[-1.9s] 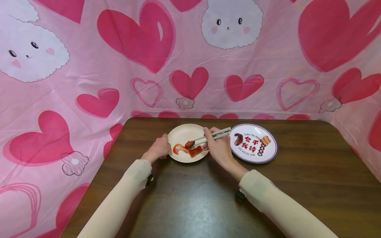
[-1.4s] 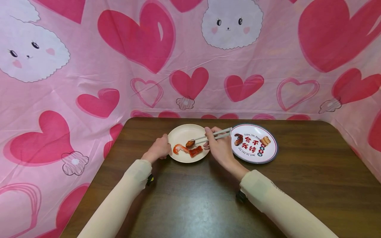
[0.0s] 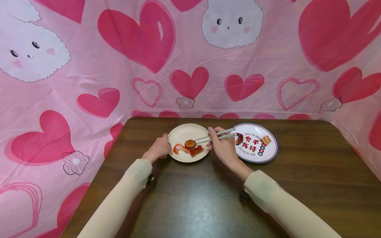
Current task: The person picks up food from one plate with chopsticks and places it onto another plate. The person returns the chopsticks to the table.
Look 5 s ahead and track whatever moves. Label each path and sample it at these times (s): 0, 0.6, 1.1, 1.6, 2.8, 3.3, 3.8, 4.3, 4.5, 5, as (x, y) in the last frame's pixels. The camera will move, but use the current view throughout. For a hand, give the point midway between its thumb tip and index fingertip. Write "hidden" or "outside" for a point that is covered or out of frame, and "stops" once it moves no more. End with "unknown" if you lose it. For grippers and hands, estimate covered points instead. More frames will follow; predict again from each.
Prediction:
pair of pale chopsticks: (215, 137) (218, 137) (225, 137) (232, 136) (256, 139) (268, 136) (273, 133) (272, 129) stops
right hand: (208, 133) (211, 131) (219, 130) (226, 130) (248, 132) (261, 128) (265, 126) (264, 124) stops

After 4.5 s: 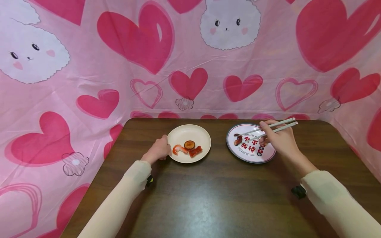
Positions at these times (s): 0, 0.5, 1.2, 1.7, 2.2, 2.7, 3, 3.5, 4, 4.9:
pair of pale chopsticks: (270, 130) (268, 129) (269, 129) (268, 133) (274, 135) (275, 135) (275, 136) (275, 136) (275, 136) (277, 139)
right hand: (262, 124) (261, 124) (262, 124) (265, 126) (269, 128) (269, 129) (270, 129) (271, 129) (272, 130) (274, 132)

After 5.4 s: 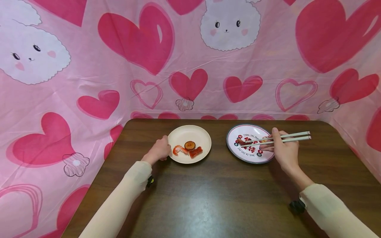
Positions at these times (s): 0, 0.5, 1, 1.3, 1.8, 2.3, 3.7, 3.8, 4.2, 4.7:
pair of pale chopsticks: (277, 139) (280, 140) (282, 140) (283, 141) (284, 140) (284, 138) (274, 135) (272, 135) (266, 135) (261, 134)
dark red octopus tentacle: (244, 143) (245, 143) (247, 142) (246, 141) (246, 139) (243, 138) (233, 136) (232, 136) (228, 137) (224, 137)
right hand: (274, 133) (276, 134) (278, 133) (279, 133) (279, 132) (279, 130) (268, 127) (267, 127) (262, 128) (257, 127)

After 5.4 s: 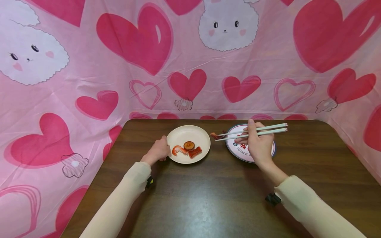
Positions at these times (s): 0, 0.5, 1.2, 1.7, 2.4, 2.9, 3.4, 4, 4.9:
pair of pale chopsticks: (252, 132) (245, 132) (239, 132) (235, 132) (229, 133) (225, 133) (222, 134) stops
dark red octopus tentacle: (217, 136) (213, 136) (207, 136) (205, 136) (201, 137) (199, 139) stops
right hand: (248, 125) (242, 125) (236, 125) (232, 125) (225, 126) (222, 126) stops

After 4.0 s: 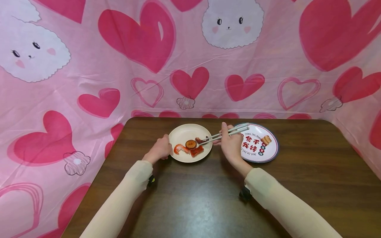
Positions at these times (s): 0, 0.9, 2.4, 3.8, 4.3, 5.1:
pair of pale chopsticks: (224, 134) (225, 135) (231, 134) (247, 138) (256, 140) (278, 138)
right hand: (222, 127) (223, 128) (228, 127) (243, 132) (251, 133) (273, 131)

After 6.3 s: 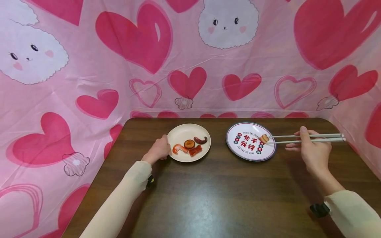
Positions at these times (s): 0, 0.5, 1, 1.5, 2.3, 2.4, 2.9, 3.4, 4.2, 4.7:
pair of pale chopsticks: (307, 139) (299, 141) (294, 136) (292, 134) (293, 135) (293, 135) (293, 137) (294, 139) (295, 139) (297, 139)
striped pork belly piece: (264, 139) (258, 140) (256, 140) (256, 140) (256, 140) (256, 140) (253, 142) stops
right hand: (301, 131) (294, 133) (288, 129) (286, 127) (288, 128) (288, 128) (287, 130) (289, 131) stops

